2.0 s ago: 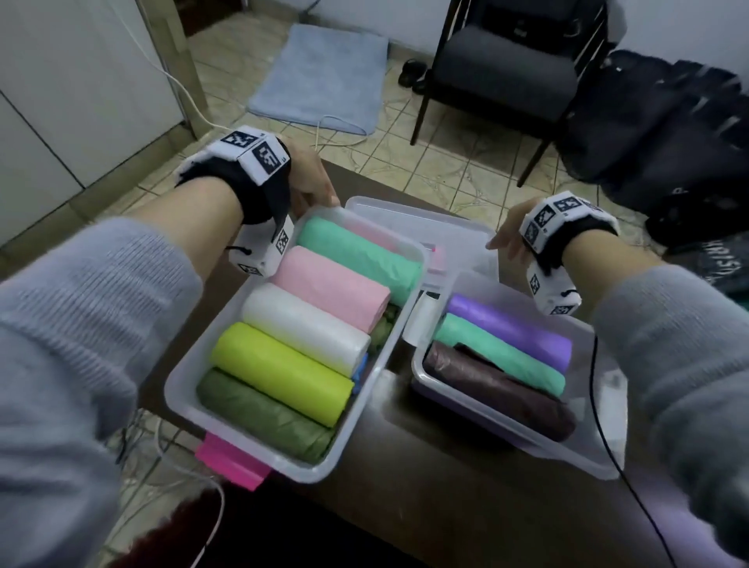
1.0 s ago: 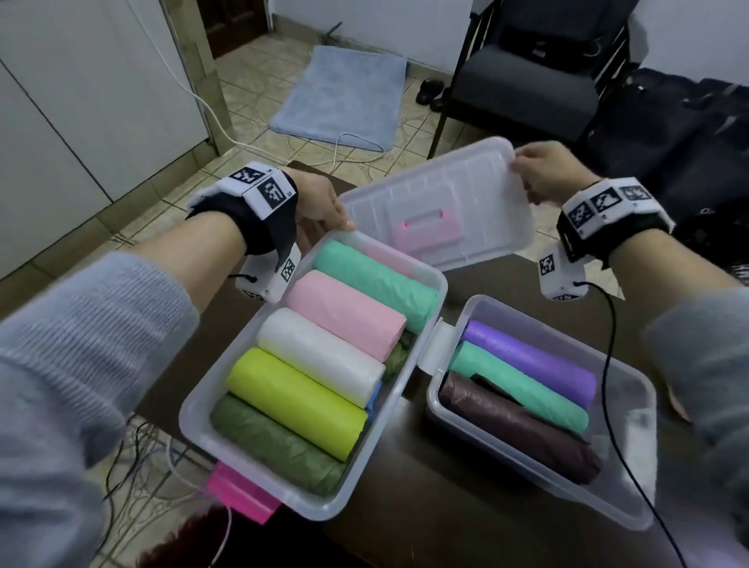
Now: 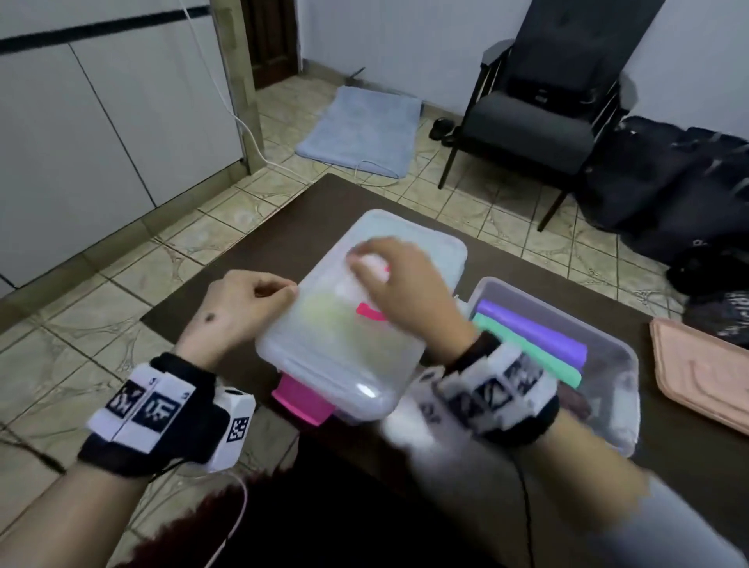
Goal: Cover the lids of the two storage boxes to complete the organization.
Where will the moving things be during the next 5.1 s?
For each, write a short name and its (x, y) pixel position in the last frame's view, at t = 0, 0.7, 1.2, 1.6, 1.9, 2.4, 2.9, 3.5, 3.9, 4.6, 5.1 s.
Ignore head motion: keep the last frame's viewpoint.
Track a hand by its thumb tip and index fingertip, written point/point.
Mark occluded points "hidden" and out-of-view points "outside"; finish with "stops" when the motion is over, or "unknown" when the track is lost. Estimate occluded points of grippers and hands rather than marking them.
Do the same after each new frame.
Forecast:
large clear storage box with pink latches: (351, 386) (361, 359) (369, 325) (454, 326) (446, 325) (429, 329) (430, 332) (431, 333) (384, 309) (379, 309) (389, 310)
clear lid with pink handle: (363, 310) (366, 307) (366, 266) (454, 275) (451, 273) (419, 265) (419, 266) (420, 263) (426, 261) (431, 269) (433, 267)
left hand: (297, 287)/(301, 291) (303, 335)/(305, 381) (266, 250)/(250, 261) (368, 240)/(351, 247) (374, 223)/(356, 230) (476, 260)/(464, 227) (489, 271)/(478, 231) (481, 252)/(471, 223) (352, 211)/(337, 194) (357, 220)/(346, 219) (348, 227)/(353, 226)
right hand: (349, 257)/(344, 252) (426, 246)/(441, 256) (452, 271)/(464, 286) (534, 294)/(552, 316) (528, 312)/(541, 332) (516, 310)/(534, 319) (506, 302)/(495, 319) (500, 282)/(542, 269) (407, 232)/(431, 214) (384, 242)/(411, 224) (395, 238)/(418, 221)

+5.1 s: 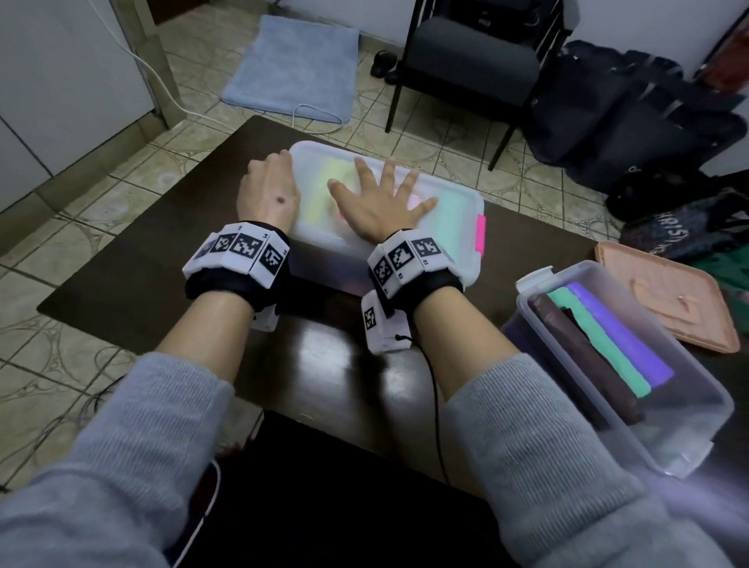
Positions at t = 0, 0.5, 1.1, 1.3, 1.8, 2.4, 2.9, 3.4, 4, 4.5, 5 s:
clear lid with pink handle: (380, 212) (349, 204) stops
small clear storage box with white latches: (620, 365) (643, 380) (613, 339) (613, 329) (612, 328) (607, 335) (551, 357) (581, 372) stops
peach lid with white handle: (667, 296) (667, 296) (667, 296) (667, 296) outside outside (663, 328) (669, 339) (662, 341) (672, 345) (658, 338)
left hand: (275, 172)/(282, 170) (582, 256)/(584, 231) (554, 261)/(537, 257) (547, 254)/(526, 256) (548, 253)/(523, 261) (542, 259)/(512, 268) (520, 224)/(546, 284) (548, 262)/(537, 277) (553, 272)/(498, 271) (558, 274)/(530, 285) (558, 273)/(529, 281)
right hand: (332, 180)/(357, 160) (636, 173)/(627, 187) (723, 343)/(723, 355) (736, 350)/outside (708, 345)/(744, 351) outside (565, 322)/(551, 301) (692, 314)/(704, 308) (686, 339)/(674, 368) (692, 339)/(686, 352) (642, 301)/(649, 274)

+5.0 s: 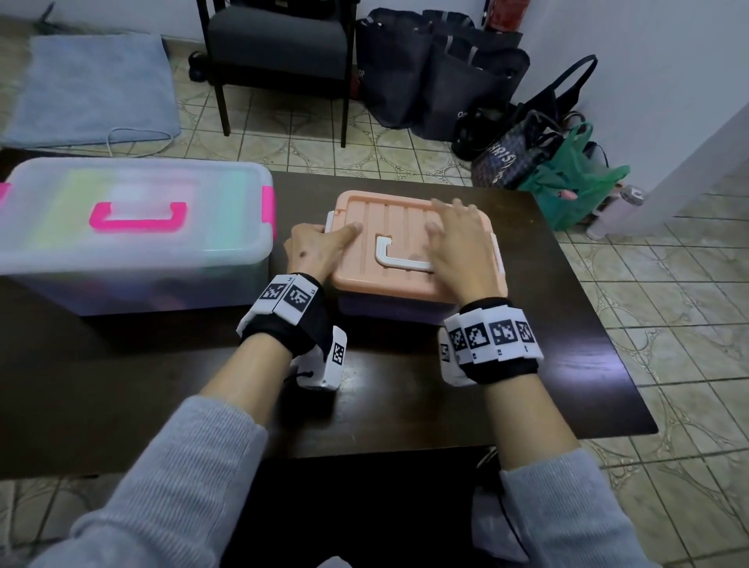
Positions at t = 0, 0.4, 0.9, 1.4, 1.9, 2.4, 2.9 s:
large clear storage box with pink latches: (143, 286) (143, 286) (143, 286) (143, 286) (185, 278) (223, 236) (238, 213)
clear lid with pink handle: (137, 213) (137, 213) (137, 213) (137, 213) (139, 213) (184, 169) (195, 148)
small clear storage box with white latches: (398, 305) (381, 301) (385, 306) (388, 302) (372, 290) (343, 235) (343, 211)
peach lid with white handle: (415, 245) (418, 245) (421, 246) (417, 247) (404, 239) (372, 185) (372, 162)
left hand: (356, 218)/(343, 234) (356, 219)/(345, 234) (346, 228)/(319, 205) (336, 181)/(326, 150) (205, 207)/(168, 185) (235, 162)/(205, 149) (245, 140)/(215, 130)
right hand: (429, 219)/(432, 194) (370, 229)/(374, 207) (370, 229)/(373, 204) (403, 217)/(395, 210) (341, 235)/(390, 207) (311, 185)/(355, 161) (313, 162)/(355, 142)

